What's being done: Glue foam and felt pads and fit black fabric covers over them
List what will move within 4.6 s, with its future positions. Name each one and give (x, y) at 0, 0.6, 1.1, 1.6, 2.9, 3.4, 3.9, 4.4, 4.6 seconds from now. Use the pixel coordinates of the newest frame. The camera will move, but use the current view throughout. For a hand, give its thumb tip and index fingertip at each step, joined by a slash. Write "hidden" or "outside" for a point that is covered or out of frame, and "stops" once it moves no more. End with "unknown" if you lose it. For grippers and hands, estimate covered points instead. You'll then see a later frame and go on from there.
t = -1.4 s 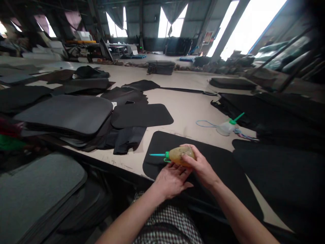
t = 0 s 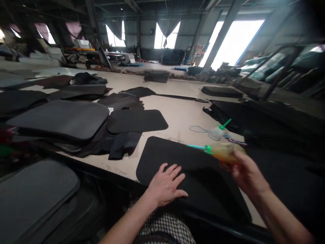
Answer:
amber glue bottle with green nozzle: (224, 152) (171, 162) (164, 165) (162, 160) (244, 160) (279, 182) outside (251, 233) (208, 206)
left hand: (188, 195)/(186, 175) (187, 194)/(182, 175) (185, 192)/(182, 171) (185, 192)/(183, 173) (190, 192)/(192, 176) (190, 193)/(192, 178) (189, 194)/(192, 179) (181, 175)/(184, 166) (174, 162)/(178, 157)
right hand: (233, 151)/(228, 146) (171, 165)/(175, 154) (164, 171)/(166, 156) (162, 166)/(163, 152) (238, 161)/(247, 154) (268, 182)/(284, 175) outside (251, 236)/(256, 222) (206, 210)/(211, 195)

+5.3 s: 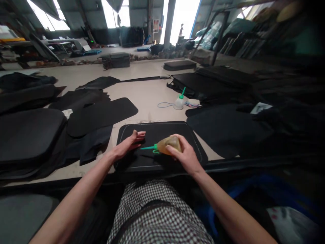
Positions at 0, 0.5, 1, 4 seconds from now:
amber glue bottle with green nozzle: (169, 145) (243, 152) (237, 157) (246, 155)
left hand: (135, 131)/(146, 133) (154, 152)/(158, 144) (172, 142)/(176, 144) (127, 132)/(124, 129)
right hand: (169, 147)/(171, 138) (251, 151)/(247, 148) (248, 155)/(241, 152) (261, 156)/(253, 152)

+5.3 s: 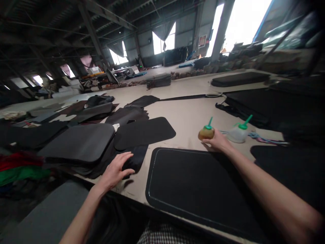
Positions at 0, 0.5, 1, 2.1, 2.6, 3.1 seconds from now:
gray foam pad: (53, 213) (53, 213) (53, 213) outside outside hidden
left hand: (133, 169)/(133, 156) (136, 170)/(137, 169) (80, 216)/(78, 208) (51, 231)/(56, 226) (9, 241)/outside outside

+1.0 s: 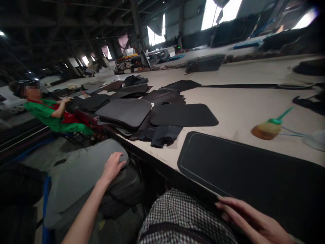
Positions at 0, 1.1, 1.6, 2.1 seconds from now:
gray foam pad: (84, 178) (77, 175) (81, 174) (86, 161)
left hand: (126, 160)/(125, 155) (107, 162)/(108, 161) (91, 156)/(91, 159) (95, 163)/(99, 159)
right hand: (221, 212)/(214, 202) (191, 206)/(186, 200) (198, 214)/(190, 206) (195, 193)/(177, 186)

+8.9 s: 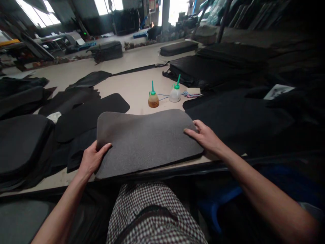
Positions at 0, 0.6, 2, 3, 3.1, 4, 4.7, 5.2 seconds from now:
left hand: (110, 145)/(107, 141) (115, 147)/(110, 140) (114, 147)/(110, 144) (123, 157)/(119, 140) (131, 163)/(130, 144) (123, 143)/(121, 130) (128, 145)/(126, 131) (129, 144)/(126, 131)
right hand: (186, 130)/(188, 127) (188, 133)/(193, 127) (182, 141)/(188, 123) (177, 151)/(172, 145) (178, 150)/(173, 144) (154, 159)/(155, 141) (165, 160)/(170, 138) (170, 114)/(171, 107)

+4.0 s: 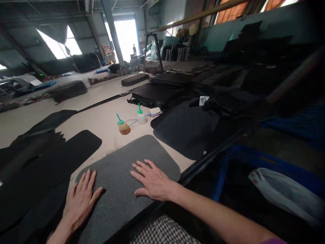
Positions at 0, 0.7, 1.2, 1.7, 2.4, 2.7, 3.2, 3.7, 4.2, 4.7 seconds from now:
amber glue bottle with green nozzle: (124, 128) (124, 128) (124, 128) (123, 125) (146, 132) (120, 175) (99, 190) (93, 199) (91, 206) (94, 175)
left hand: (99, 189)/(94, 172) (106, 189)/(101, 172) (106, 188)/(100, 172) (108, 186)/(101, 171) (105, 198)/(98, 179) (111, 212)/(106, 192) (108, 214)/(103, 196) (108, 212)/(103, 192) (110, 208)/(102, 190) (105, 213)/(100, 192)
right hand: (135, 196)/(131, 173) (145, 191)/(145, 164) (139, 139)/(139, 132) (118, 128)/(121, 123) (139, 136)/(136, 132) (101, 187)/(107, 174) (70, 224)/(79, 196) (60, 240)/(66, 206) (57, 242)/(61, 214) (67, 197)/(77, 177)

